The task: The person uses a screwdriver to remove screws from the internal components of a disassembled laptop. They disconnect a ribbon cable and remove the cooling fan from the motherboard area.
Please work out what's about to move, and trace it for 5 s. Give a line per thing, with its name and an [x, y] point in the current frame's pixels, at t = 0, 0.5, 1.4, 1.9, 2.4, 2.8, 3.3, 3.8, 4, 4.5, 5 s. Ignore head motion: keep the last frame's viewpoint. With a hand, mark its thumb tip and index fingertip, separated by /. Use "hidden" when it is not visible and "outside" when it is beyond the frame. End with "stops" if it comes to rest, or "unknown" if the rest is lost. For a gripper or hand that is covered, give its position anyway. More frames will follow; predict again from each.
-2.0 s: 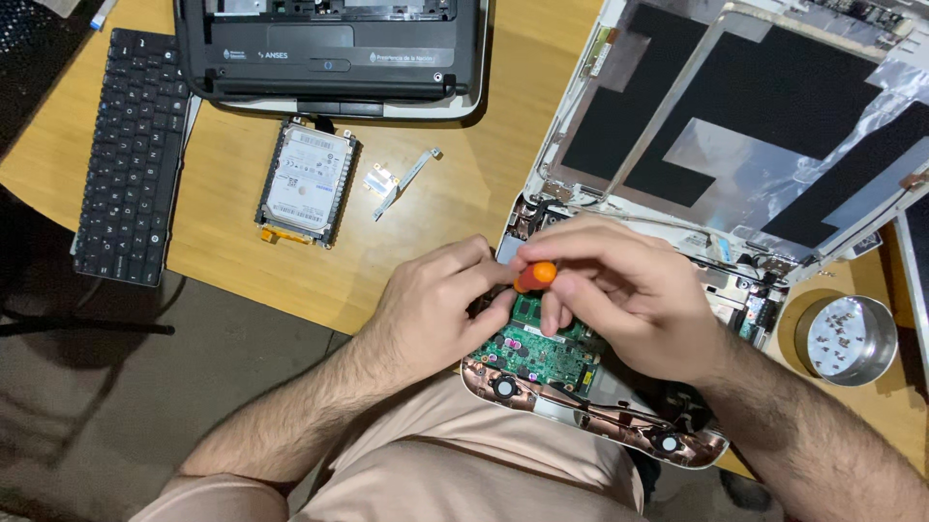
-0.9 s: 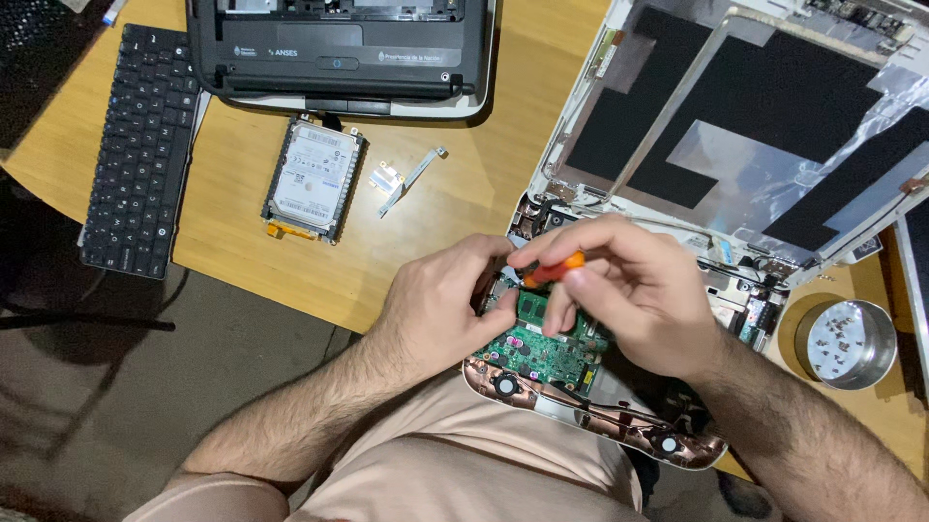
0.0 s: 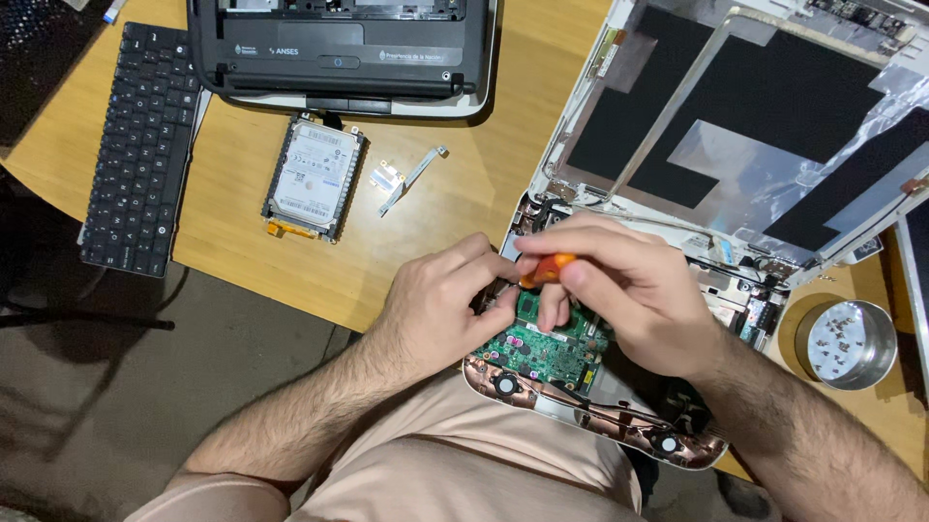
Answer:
orange-handled screwdriver: [544, 270] [544, 285] [628, 270] [581, 289] [582, 273] [583, 274] [652, 264] [572, 280] [572, 281] [553, 279] [562, 298]
left hand: [508, 288]/[516, 270] [507, 290]/[508, 279] [514, 289]/[531, 235] [517, 293]/[525, 240] [522, 291]/[532, 241] [536, 283]/[530, 251] [502, 289]/[532, 236] [496, 286]/[531, 243] [497, 285]/[530, 244] [500, 287]/[533, 241] [501, 303]/[536, 243]
right hand: [568, 268]/[524, 248] [540, 306]/[549, 266] [595, 287]/[589, 267] [565, 285]/[562, 255] [582, 277]/[574, 260] [583, 277]/[572, 258] [624, 273]/[591, 267] [547, 292]/[548, 273] [541, 296]/[548, 276] [538, 303]/[557, 245] [528, 313]/[534, 282]

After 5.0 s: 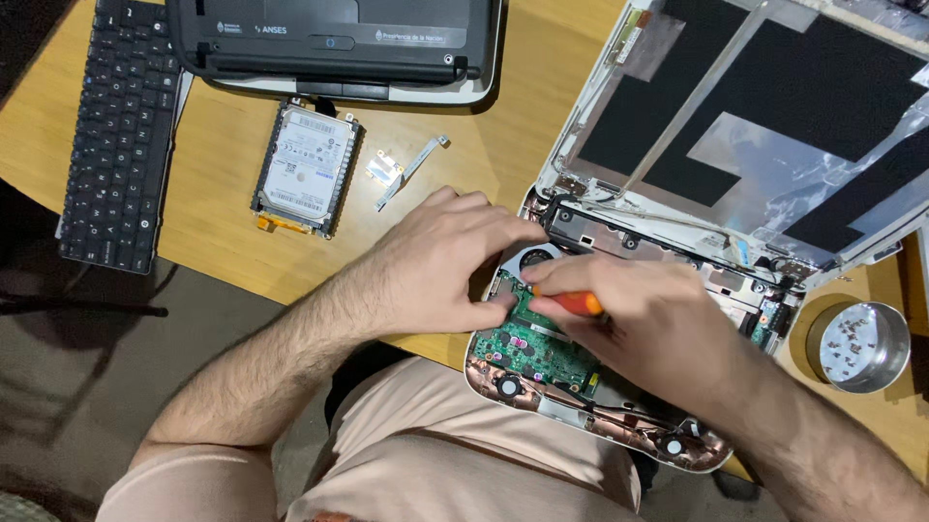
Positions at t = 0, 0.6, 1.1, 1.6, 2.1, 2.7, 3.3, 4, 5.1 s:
orange-handled screwdriver: [572, 300] hidden hidden [541, 287] [531, 290] [566, 290] [603, 290] [605, 300] [592, 404]
small silver cooling fan: [531, 262] [531, 262] [531, 262] [531, 262] [531, 262] [531, 262] [531, 262] [552, 268] [533, 333]
left hand: [505, 302]/[543, 238] [506, 290]/[538, 241] [506, 294]/[536, 240] [507, 303]/[532, 243] [505, 286]/[535, 239] [505, 288]/[525, 245] [508, 289]/[538, 238] [540, 287]/[524, 251] [516, 367]/[522, 289]
right hand: [535, 314]/[542, 283] [558, 301]/[576, 321] [608, 295]/[562, 301] [511, 301]/[567, 286] [561, 281]/[534, 292] [526, 285]/[561, 272] [584, 299]/[576, 261] [605, 324]/[588, 284] [572, 341]/[562, 332]

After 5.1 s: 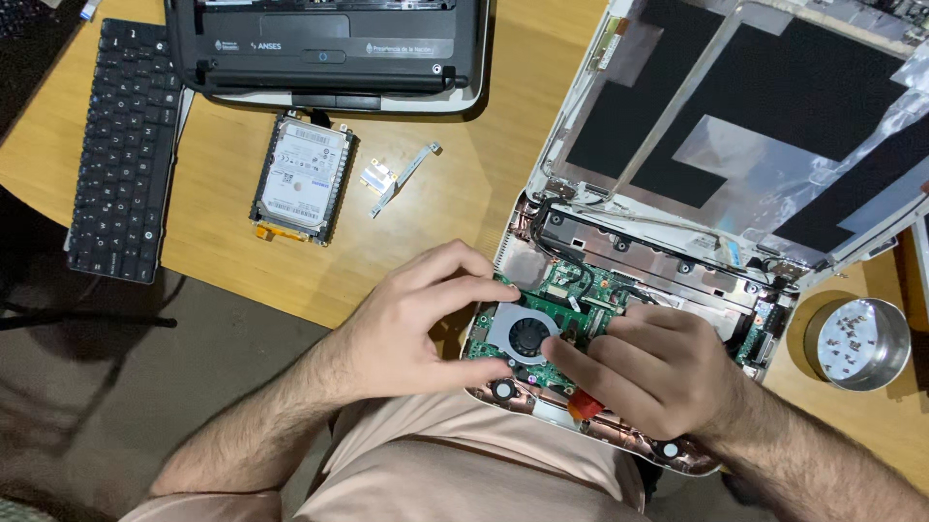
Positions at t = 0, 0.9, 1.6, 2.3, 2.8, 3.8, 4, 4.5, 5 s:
orange-handled screwdriver: [584, 405] [585, 381] [654, 295] [595, 268] [594, 269] [546, 230] [540, 228] [573, 218] [610, 225]
small silver cooling fan: [524, 335] [443, 273] [436, 199] stops
left hand: [509, 370]/[514, 292] [449, 299]/[424, 243] [498, 298]/[487, 275] [539, 331]/[510, 240] [538, 331]/[513, 241] [530, 323]/[511, 244] [528, 320]/[511, 250] [517, 307]/[506, 268] [505, 245]/[498, 249]
right hand: [564, 343]/[553, 334] [564, 349]/[555, 323] [626, 296]/[610, 279] [562, 273]/[568, 251] [558, 276]/[568, 250] [523, 240]/[535, 220] [513, 245]/[538, 220] [565, 234]/[564, 193] [584, 237]/[613, 198]

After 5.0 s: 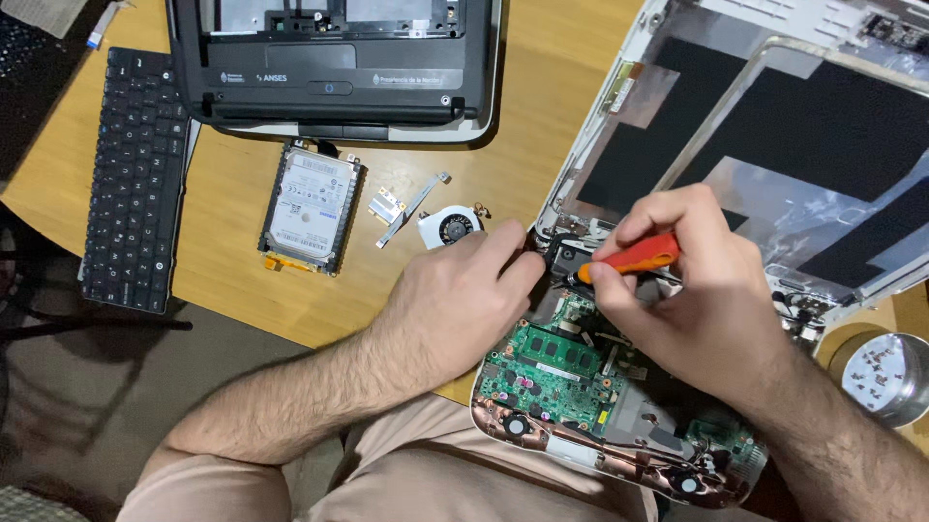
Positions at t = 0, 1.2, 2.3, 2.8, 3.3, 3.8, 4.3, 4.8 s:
orange-handled screwdriver: [627, 260] [624, 263] [592, 263] [577, 260] [574, 260] [574, 266] [611, 242] [640, 227]
left hand: [518, 273]/[511, 279] [517, 262]/[523, 279] [519, 274]/[517, 230] [517, 272]/[517, 232] [521, 271]/[517, 233] [523, 269]/[519, 233] [521, 274]/[520, 228] [530, 283]/[527, 242]
right hand: [600, 270]/[630, 232] [592, 273]/[624, 241] [555, 274]/[582, 242] [566, 271]/[564, 228] [547, 280]/[569, 237] [566, 265]/[569, 241] [582, 244]/[607, 214] [600, 220]/[650, 209]

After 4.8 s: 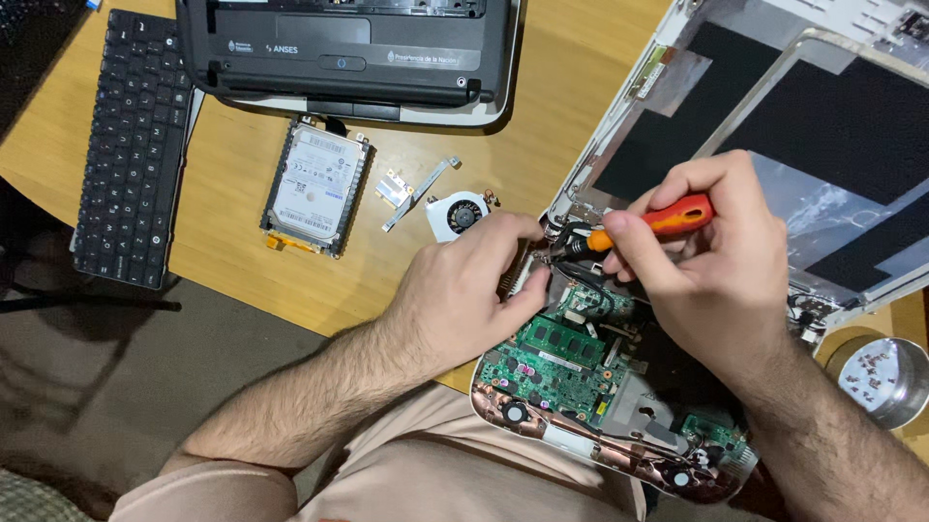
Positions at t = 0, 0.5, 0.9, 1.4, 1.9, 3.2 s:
orange-handled screwdriver: [653, 222] [693, 231] [587, 326] [564, 364] [588, 340] [784, 502]
left hand: [538, 274]/[536, 233] [516, 275]/[514, 271] [532, 330]/[519, 329] [528, 349]/[513, 355] [520, 354]/[521, 347] [552, 421]/[544, 391]
right hand: [613, 214]/[665, 204] [668, 206]/[706, 189] [539, 343]/[551, 353] [541, 369]/[536, 351] [527, 356]/[536, 347] [755, 463]/[756, 483]

